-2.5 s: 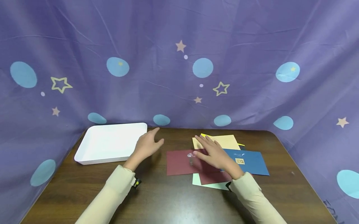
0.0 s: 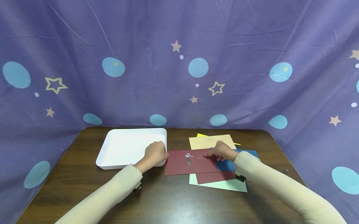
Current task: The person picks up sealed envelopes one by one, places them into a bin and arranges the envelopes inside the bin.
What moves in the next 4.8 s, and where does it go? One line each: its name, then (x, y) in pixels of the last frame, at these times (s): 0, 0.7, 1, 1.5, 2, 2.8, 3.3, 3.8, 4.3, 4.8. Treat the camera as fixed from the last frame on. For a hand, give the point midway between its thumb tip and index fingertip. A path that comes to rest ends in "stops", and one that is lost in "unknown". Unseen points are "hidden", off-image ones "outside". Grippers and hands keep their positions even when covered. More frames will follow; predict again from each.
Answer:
white rectangular plastic bin: (134, 148) (134, 148) (134, 148) (134, 148) (134, 148) (134, 148) (133, 148) (135, 148) (142, 148) (147, 149)
maroon envelope: (190, 162) (190, 161) (190, 160) (190, 159) (191, 159) (192, 159) (195, 157) (201, 149) (200, 142) (197, 140)
left hand: (160, 156) (152, 149) (138, 143) (117, 137) (104, 137) (97, 147) (98, 149) (100, 150) (107, 150) (112, 150)
right hand: (205, 155) (207, 155) (207, 151) (207, 149) (207, 149) (210, 152) (212, 149) (219, 143) (218, 136) (216, 134)

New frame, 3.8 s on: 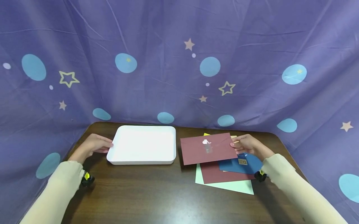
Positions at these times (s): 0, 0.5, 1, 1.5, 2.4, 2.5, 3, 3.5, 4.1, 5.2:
white rectangular plastic bin: (143, 145) (149, 145) (154, 146) stops
maroon envelope: (208, 149) (208, 141) (205, 139) (202, 139) (193, 138) (192, 138) (188, 140) (183, 141) (180, 142) (176, 143)
left hand: (109, 145) (116, 146) (120, 145) stops
right hand: (226, 144) (226, 136) (224, 134) (221, 133) (215, 132) (214, 132) (208, 133) (203, 133) (197, 134) (193, 135)

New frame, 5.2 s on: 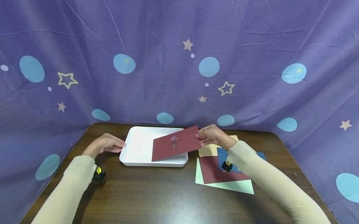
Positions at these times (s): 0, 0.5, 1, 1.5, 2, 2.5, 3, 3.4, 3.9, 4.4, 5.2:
maroon envelope: (176, 144) (172, 144) (168, 144) (163, 144) (161, 144) (159, 144) (155, 145) stops
right hand: (192, 136) (190, 136) (185, 138) (181, 139) (179, 140) (177, 140) (173, 141) stops

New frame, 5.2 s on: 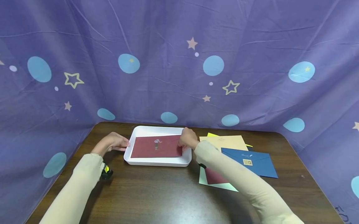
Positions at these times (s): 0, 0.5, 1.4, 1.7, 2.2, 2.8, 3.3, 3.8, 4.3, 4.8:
right hand: (177, 144) (177, 144) (178, 140) (182, 133) (200, 132) (225, 140) (239, 149) (247, 157) (249, 160) (249, 161)

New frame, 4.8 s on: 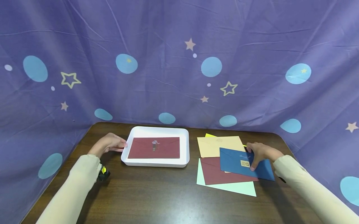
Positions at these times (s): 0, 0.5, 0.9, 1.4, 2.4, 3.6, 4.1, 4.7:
blue envelope: (246, 164) (247, 163) (248, 163) (248, 163) (243, 162) (234, 148) (217, 149) (201, 149)
right hand: (246, 161) (250, 159) (259, 160) (262, 161) (261, 158) (250, 147) (236, 141) (223, 136)

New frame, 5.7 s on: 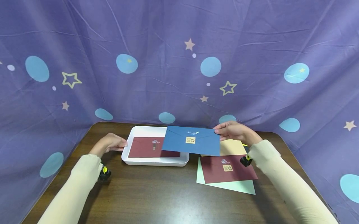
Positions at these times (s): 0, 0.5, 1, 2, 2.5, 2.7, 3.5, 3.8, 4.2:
blue envelope: (192, 140) (185, 142) (181, 146) (174, 145) (170, 145) (169, 145) (162, 145) (160, 144) (157, 146)
right hand: (210, 132) (204, 132) (196, 133) (189, 134) (188, 135) (187, 135) (180, 134) (178, 134) (175, 135)

